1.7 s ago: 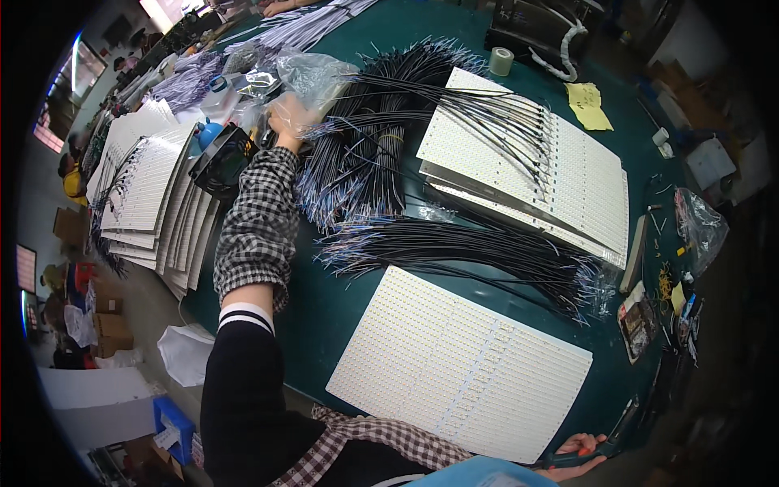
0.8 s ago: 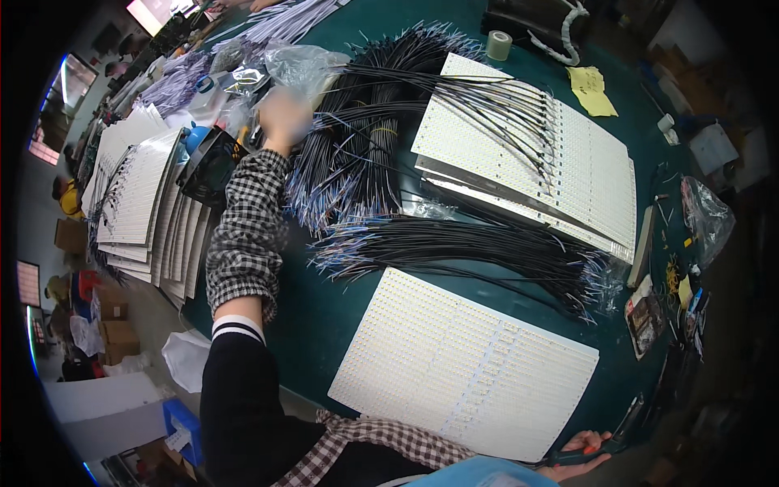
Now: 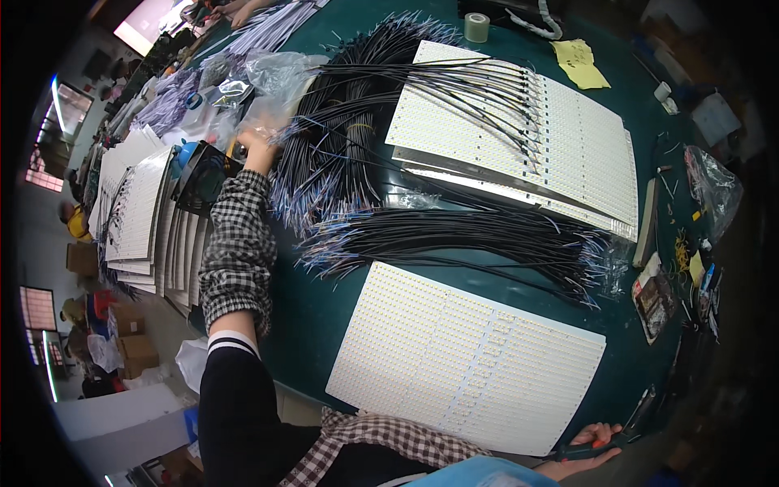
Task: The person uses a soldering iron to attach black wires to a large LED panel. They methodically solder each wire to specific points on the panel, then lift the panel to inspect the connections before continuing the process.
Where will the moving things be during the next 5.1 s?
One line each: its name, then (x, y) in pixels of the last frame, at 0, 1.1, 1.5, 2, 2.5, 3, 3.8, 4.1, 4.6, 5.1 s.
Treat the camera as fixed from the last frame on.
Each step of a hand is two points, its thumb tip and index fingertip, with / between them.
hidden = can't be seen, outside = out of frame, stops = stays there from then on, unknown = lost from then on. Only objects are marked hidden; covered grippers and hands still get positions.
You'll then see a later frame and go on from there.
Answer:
green soldering gun: (617, 441) (621, 438) (623, 438) (626, 435) (628, 431) (621, 438) (611, 436) (610, 437) (610, 437) (607, 416)
large bundle of black wires: (455, 239) (455, 239) (455, 239) (455, 239) (455, 239) (455, 239) (455, 239) (486, 231) (489, 240) (489, 240)
left hand: (284, 120)/(274, 113) (288, 115)/(270, 105) (278, 115)/(259, 97) (281, 112)/(257, 101) (257, 97)/(255, 89) (275, 141)/(284, 123) (469, 258)/(486, 215) (476, 245)/(497, 219) (429, 284)/(444, 252) (388, 352)/(362, 313)
right hand: (615, 448)/(619, 427) (617, 448)/(621, 426) (619, 446)/(621, 424) (624, 441)/(627, 419) (625, 442)/(629, 419) (621, 445)/(624, 422) (610, 447)/(611, 423) (609, 448)/(609, 423) (609, 450)/(609, 424) (611, 430)/(603, 404)

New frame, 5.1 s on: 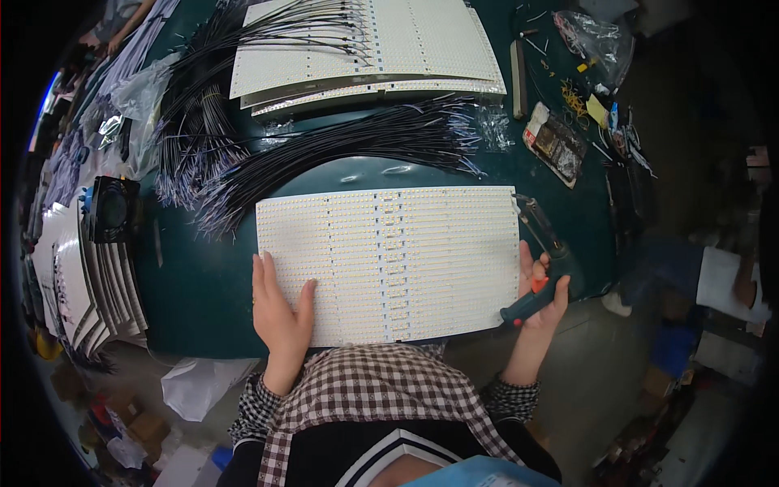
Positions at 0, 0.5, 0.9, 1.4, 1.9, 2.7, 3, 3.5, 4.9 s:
green soldering gun: (559, 265) (574, 263) (570, 269) (568, 271) (568, 270) (567, 268) (574, 270) (570, 266) (560, 275)
small bunch of black wires: hidden hidden (394, 112) (405, 109) (393, 98) outside (270, 96) (343, 246) (346, 269)
left hand: (306, 283)/(265, 255) (359, 130)/(358, 116) (400, 110)/(400, 100) (407, 120)/(407, 100) (403, 107)/(405, 90) outside unknown
right hand: (570, 278)/(548, 255) (581, 272)/(560, 252) (577, 277)/(558, 258) (572, 282)/(552, 261) (571, 280)/(553, 259) (574, 280)/(555, 259) (576, 280)/(558, 257) (579, 277)/(560, 255) (556, 297)/(540, 265)

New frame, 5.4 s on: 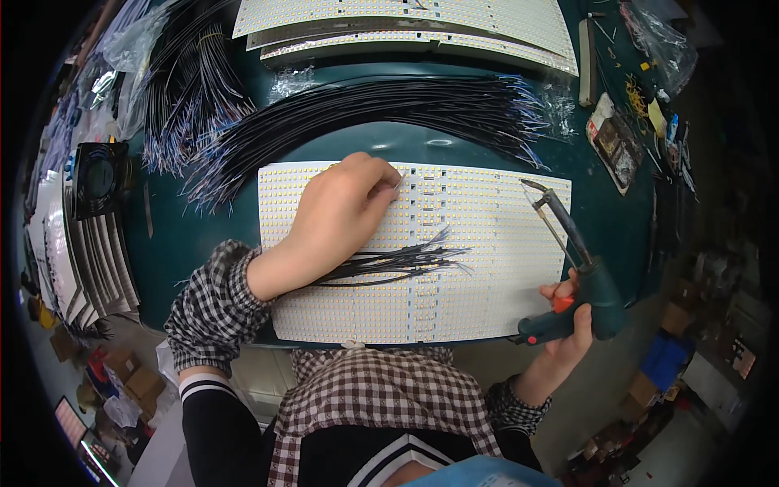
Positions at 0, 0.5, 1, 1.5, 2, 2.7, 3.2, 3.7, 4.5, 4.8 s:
green soldering gun: (594, 280) (598, 270) (580, 267) (572, 265) (560, 267) (545, 269) (537, 272) (536, 272) (552, 269) (555, 270)
single black wire: (380, 187) (379, 184) (391, 185) (395, 181) (397, 182) (400, 186) (400, 188) (401, 190) (400, 195) (405, 189)
left hand: (391, 192)/(386, 181) (399, 186)/(392, 182) (410, 184)/(403, 178) (415, 181)/(410, 176) (414, 184)/(410, 180) (414, 187)/(410, 183) (414, 190)/(409, 186) (415, 191)/(410, 187) (417, 204)/(417, 193) (423, 190)/(417, 181)
right hand: (587, 310)/(576, 269) (585, 302)/(573, 257) (571, 298)/(557, 257) (564, 298)/(551, 257) (548, 298)/(542, 260) (516, 301)/(519, 291) (505, 303)/(511, 297) (504, 303)/(510, 298) (522, 302)/(529, 275) (530, 301)/(533, 271)

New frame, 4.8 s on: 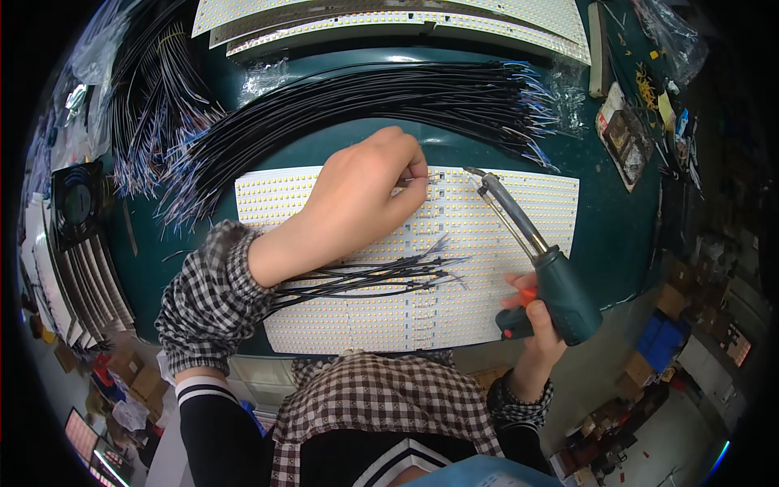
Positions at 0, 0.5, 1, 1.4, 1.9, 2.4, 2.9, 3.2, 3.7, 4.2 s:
green soldering gun: (556, 270) (546, 275) (540, 276) (538, 273) (544, 275) (557, 278) (561, 291) (562, 291) (558, 284) (554, 285)
single black wire: (399, 183) (401, 184) (401, 185) (402, 185) (403, 183) (410, 177) (419, 179) stops
single black wire: hidden hidden hidden hidden hidden hidden (405, 253) (393, 207) (390, 199) (398, 201)
left hand: (418, 184)/(413, 175) (418, 183)/(408, 174) (422, 184)/(411, 175) (420, 185)/(410, 176) (421, 182)/(411, 174) (420, 193)/(415, 174) (401, 254)/(400, 243) (397, 212)/(393, 202) (410, 201)/(403, 192) (411, 197)/(404, 191)
right hand: (529, 303)/(533, 269) (509, 306)/(518, 291) (502, 308)/(511, 294) (503, 305)/(509, 295) (507, 304)/(511, 298) (526, 306)/(526, 287) (538, 320)/(539, 279) (538, 320)/(538, 287) (532, 314)/(533, 288) (525, 313)/(528, 286)

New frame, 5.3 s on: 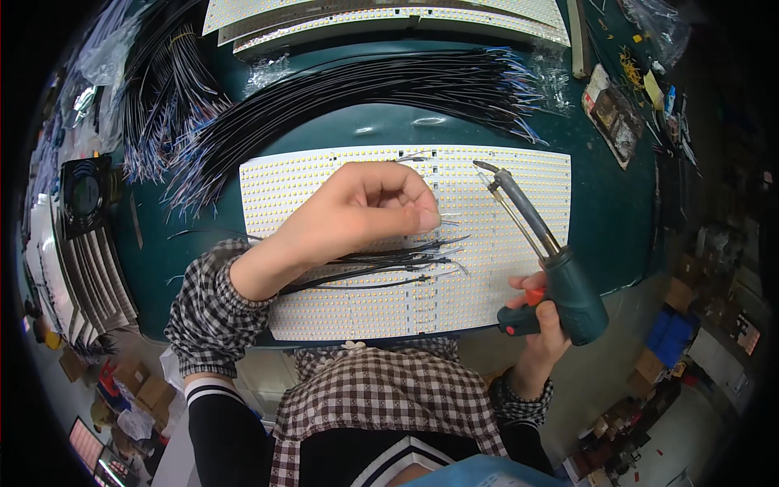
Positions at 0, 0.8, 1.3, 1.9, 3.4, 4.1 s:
green soldering gun: (566, 272) (567, 280) (579, 286) (538, 280) (552, 289) (567, 282)
single black wire: (408, 209) (407, 227) (416, 268) (431, 290) (431, 298) (430, 308)
left hand: (430, 221)/(426, 224) (435, 236)/(429, 236) (450, 280)/(445, 277) (461, 300)/(456, 295) (466, 307)/(460, 301) (465, 315)/(459, 309)
right hand: (543, 303)/(538, 271) (545, 312)/(541, 274) (524, 305)/(539, 278) (481, 290)/(504, 267) (488, 300)/(516, 273) (520, 280)/(540, 265)

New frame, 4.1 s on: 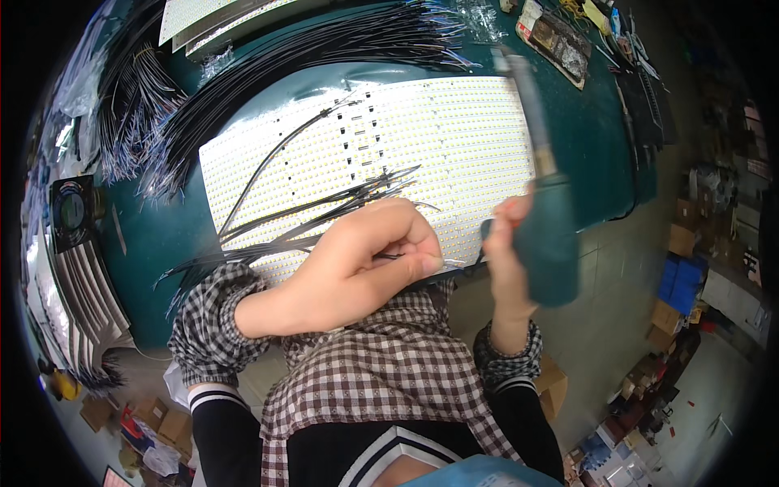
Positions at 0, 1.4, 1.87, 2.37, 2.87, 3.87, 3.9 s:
green soldering gun: (550, 209) (527, 255) stops
single black wire: (392, 256) (375, 189) stops
left hand: (433, 258)/(426, 254) (396, 166)/(401, 173) (399, 165)/(397, 177) (396, 167)/(401, 175) (396, 167)/(406, 173) (400, 163)/(388, 185) (400, 163)/(388, 186)
right hand: (497, 219)/(515, 196) (492, 281)/(490, 248) stops

